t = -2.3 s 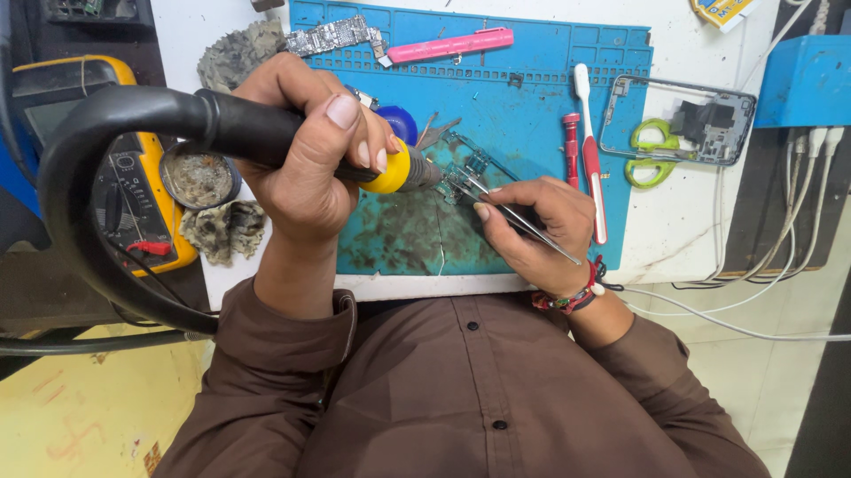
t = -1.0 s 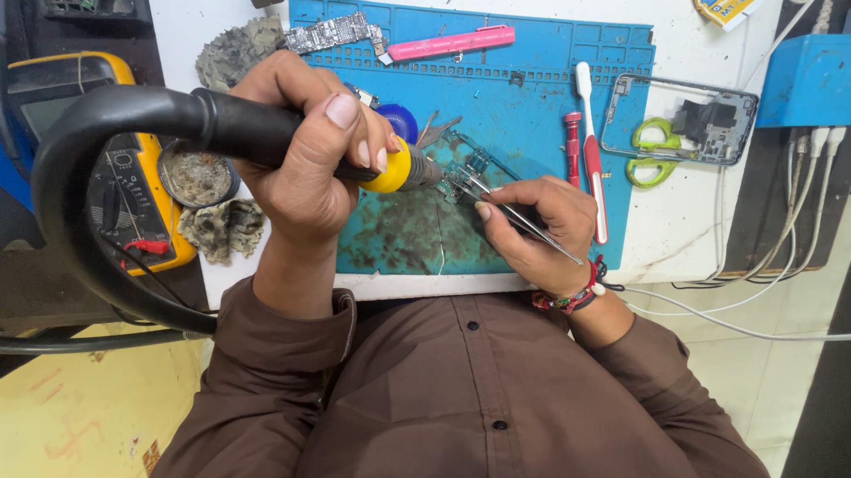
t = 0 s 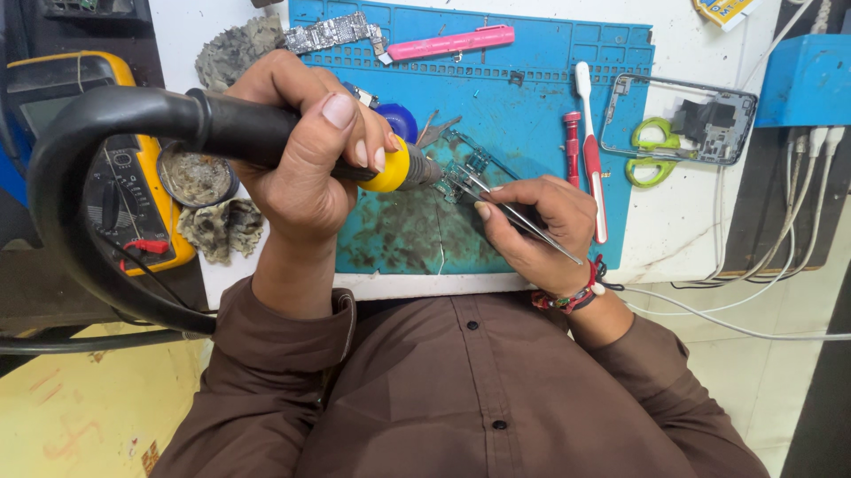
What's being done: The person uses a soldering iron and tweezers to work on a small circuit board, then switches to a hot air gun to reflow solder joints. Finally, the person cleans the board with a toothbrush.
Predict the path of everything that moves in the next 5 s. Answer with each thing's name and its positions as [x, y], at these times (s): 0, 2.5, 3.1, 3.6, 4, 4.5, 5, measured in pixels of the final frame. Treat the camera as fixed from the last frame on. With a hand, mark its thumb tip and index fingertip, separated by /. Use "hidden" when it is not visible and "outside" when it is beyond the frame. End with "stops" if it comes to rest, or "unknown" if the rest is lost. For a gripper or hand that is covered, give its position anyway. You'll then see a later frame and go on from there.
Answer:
black and yellow hot air gun: [271, 137] [194, 413] [239, 131] [249, 141] [257, 146] stops
metal tweezers: [516, 218] hidden [539, 231] [530, 234] stops
long white charging cable: [745, 331] [663, 45] [743, 245] stops
left hand: [332, 97]/[326, 130] [96, 452]/[164, 403] [301, 82]/[314, 128] [313, 106]/[317, 146] [321, 109]/[323, 153] stops
right hand: [484, 205]/[497, 195] [602, 53]/[585, 16] [516, 221]/[526, 205] [502, 221]/[513, 214] stops

